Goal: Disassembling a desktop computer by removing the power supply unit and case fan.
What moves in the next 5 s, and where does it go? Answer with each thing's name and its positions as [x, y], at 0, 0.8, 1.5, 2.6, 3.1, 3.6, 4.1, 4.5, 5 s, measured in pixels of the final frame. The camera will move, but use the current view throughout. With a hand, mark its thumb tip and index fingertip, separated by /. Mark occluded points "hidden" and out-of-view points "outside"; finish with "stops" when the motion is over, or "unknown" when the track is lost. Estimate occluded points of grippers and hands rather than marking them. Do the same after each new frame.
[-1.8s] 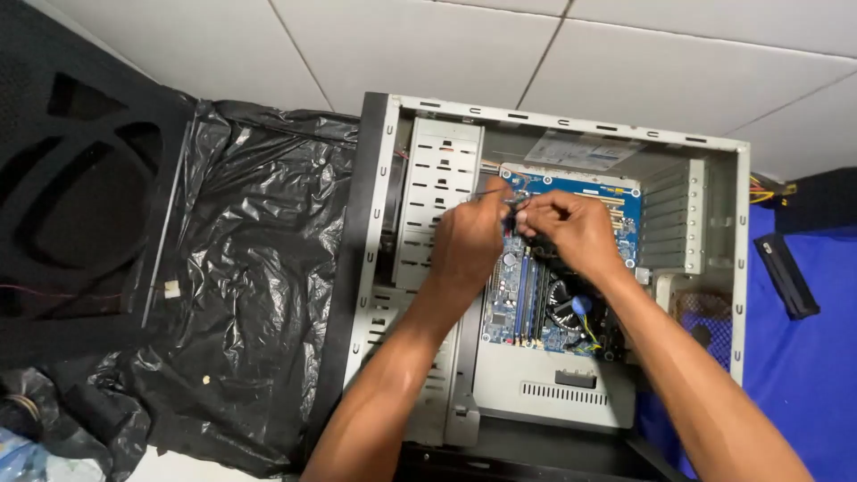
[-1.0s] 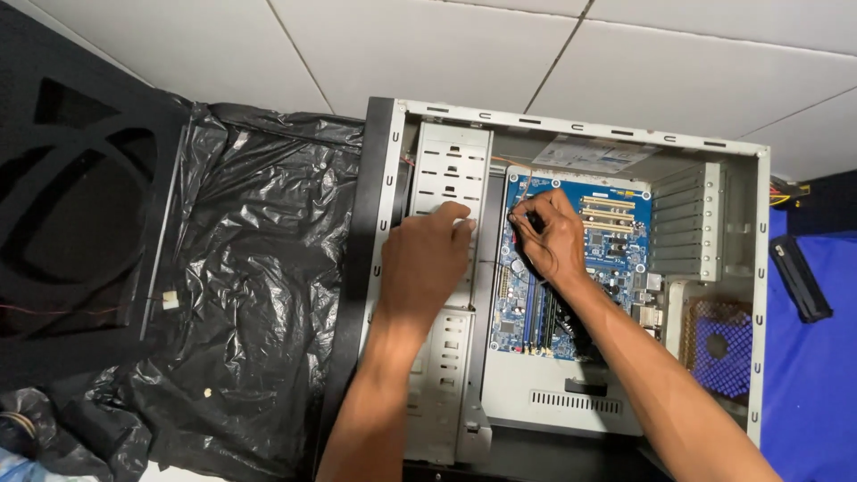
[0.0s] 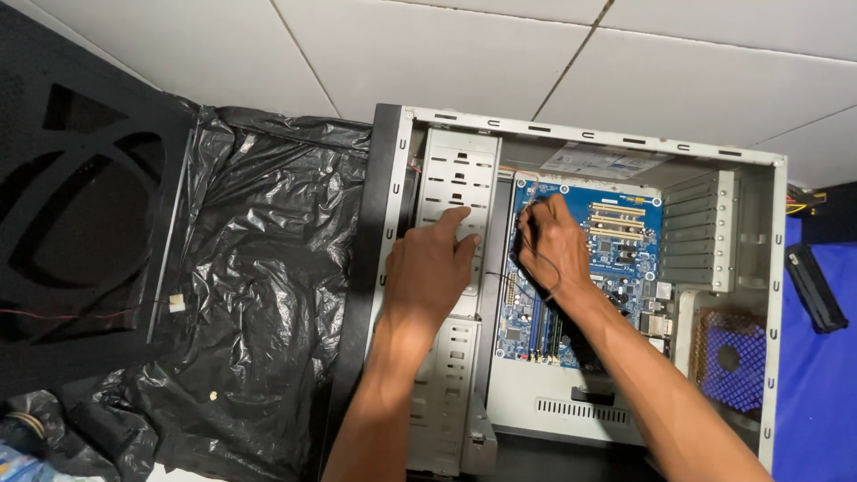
black power supply with yellow label and cables: [837, 214] [837, 214] [837, 214] [852, 209] outside outside outside outside outside
left hand: [469, 235]/[463, 214] [494, 246]/[487, 223] [510, 274]/[491, 282] [517, 358]/[489, 321] [546, 376]/[522, 330] unknown
right hand: [524, 222]/[525, 226] [521, 219]/[519, 224] [814, 473]/[795, 447] outside outside unknown

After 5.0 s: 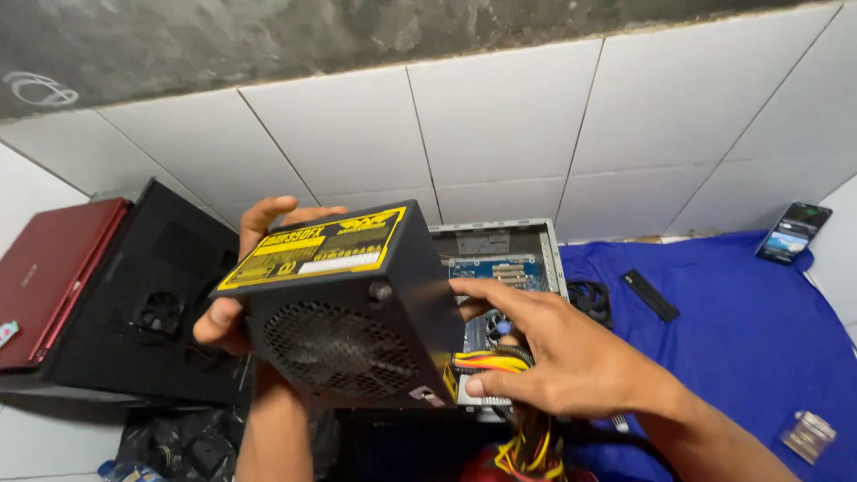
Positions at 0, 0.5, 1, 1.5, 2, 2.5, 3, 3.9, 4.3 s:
black power supply with yellow label and cables: [341, 305] [407, 319] [454, 294] [469, 310] [485, 317] [504, 342] [526, 361] [489, 241] [550, 200]
left hand: [229, 307]/[287, 205] [362, 258]/[378, 311] [403, 307]/[417, 298] [487, 366]/[446, 281] [474, 351]/[480, 283] [497, 376]/[507, 311] [513, 395]/[512, 342] [474, 322]/[484, 266] [478, 319]/[481, 327]
right hand: [470, 392]/[450, 286] [507, 288]/[486, 306] [516, 221]/[509, 192] [462, 289]/[452, 266] [535, 331]/[504, 283] [610, 352]/[612, 319] [545, 363]/[537, 326] [491, 403]/[456, 319] [634, 135]/[524, 119]

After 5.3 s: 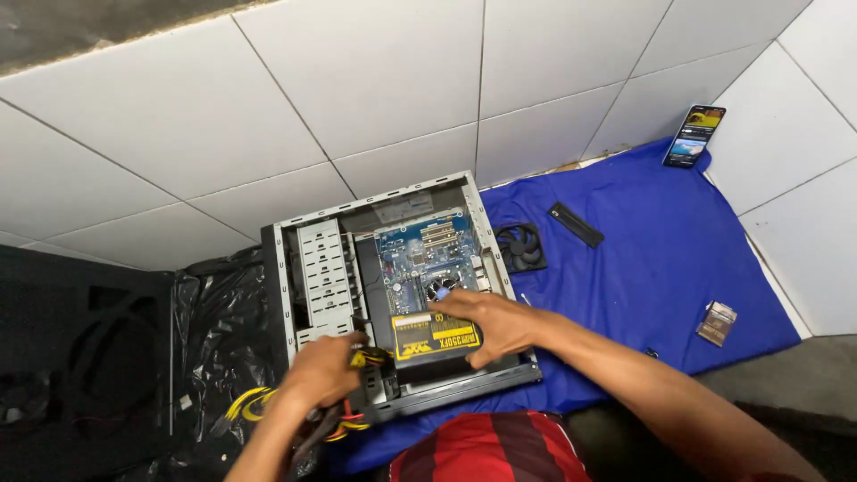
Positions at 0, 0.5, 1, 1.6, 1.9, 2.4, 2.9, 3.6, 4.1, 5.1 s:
black power supply with yellow label and cables: [437, 343] [453, 356] [481, 362] stops
left hand: [336, 378]/[366, 340] [412, 371]/[411, 368] [460, 383]/[445, 377] [437, 372]/[449, 372] [446, 376]/[447, 363] [446, 382]/[458, 367] [423, 377]/[430, 369] [394, 378]/[390, 344] [394, 347]/[390, 343] [393, 296]/[388, 294]
right hand: [475, 362]/[428, 304] [488, 371]/[451, 333] [493, 335]/[490, 336] [371, 301]/[384, 304] [384, 401]/[371, 394] [370, 355]/[377, 358] [445, 242]/[445, 226] [407, 267]/[407, 264] [432, 277]/[447, 271] [395, 302]/[393, 295]

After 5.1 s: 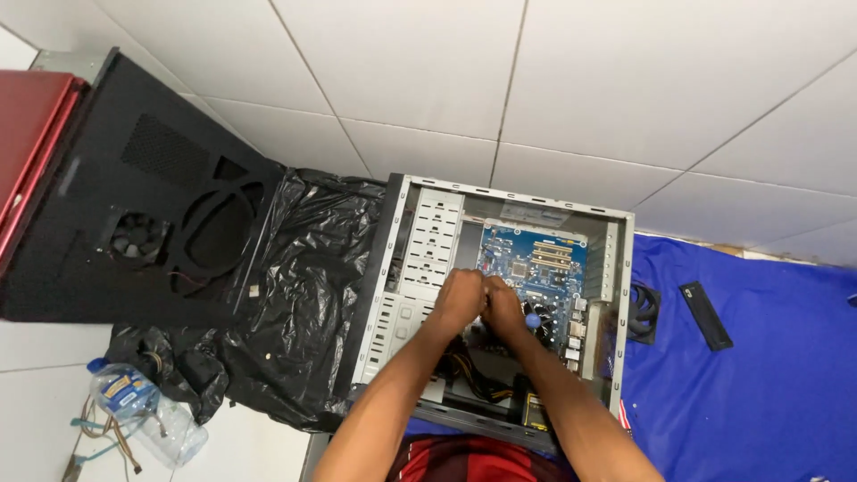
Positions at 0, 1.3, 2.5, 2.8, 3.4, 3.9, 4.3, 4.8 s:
black case fan: [643, 313] [643, 313] [643, 313] [643, 313] [643, 313] [643, 313] [643, 313] [621, 312]
left hand: [482, 296]/[478, 291] [465, 297]/[467, 291] [466, 302]/[475, 286] [465, 294]/[476, 290] [455, 296]/[476, 288] [451, 297]/[467, 293] [456, 302]/[473, 286] [506, 359]/[506, 333]
right hand: [479, 300]/[479, 291] [557, 362]/[547, 354] [553, 363]/[545, 349] [553, 361]/[545, 348] [553, 361]/[544, 350] [553, 363]/[543, 353] [612, 377]/[603, 360] [644, 330]/[650, 334]

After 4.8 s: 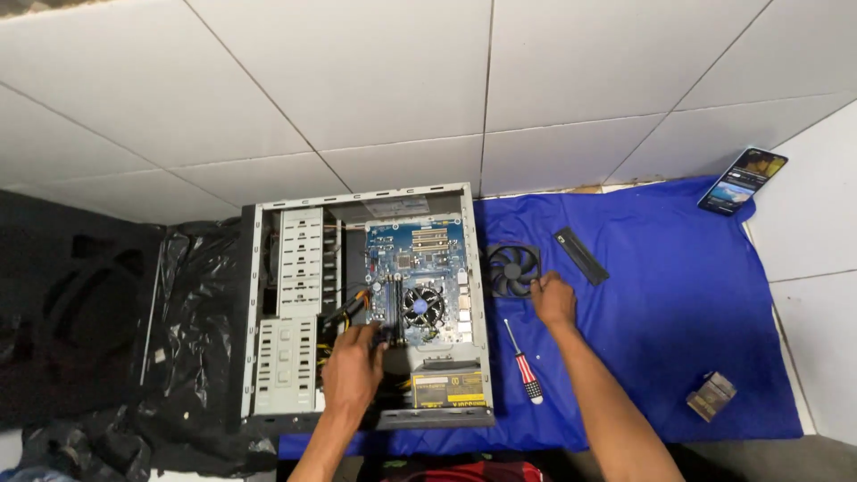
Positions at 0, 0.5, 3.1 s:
black case fan: [513, 270] [496, 308] hidden
left hand: [381, 347]/[377, 322] [505, 361]/[475, 303] [260, 354]/[242, 339]
right hand: [535, 281]/[543, 283] [529, 283]/[530, 274] [513, 302]/[534, 307]

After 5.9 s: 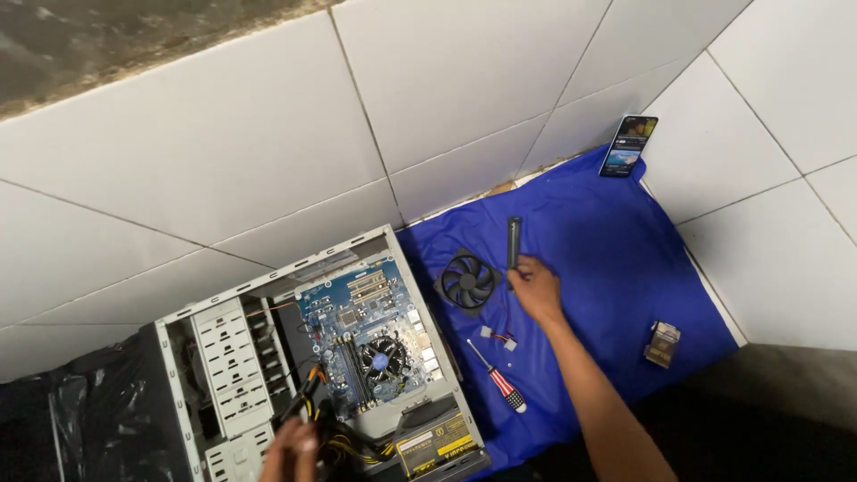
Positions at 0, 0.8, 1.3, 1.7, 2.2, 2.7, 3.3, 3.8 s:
black drive bay cover: [514, 249] outside [140, 481] outside outside outside outside outside
left hand: [313, 441]/[300, 420] outside outside/[94, 476] outside outside outside outside outside
right hand: [513, 272]/[514, 262] outside outside outside/[165, 477] outside/[205, 469] outside/[217, 468] outside/[219, 463] [239, 481]/[224, 458]

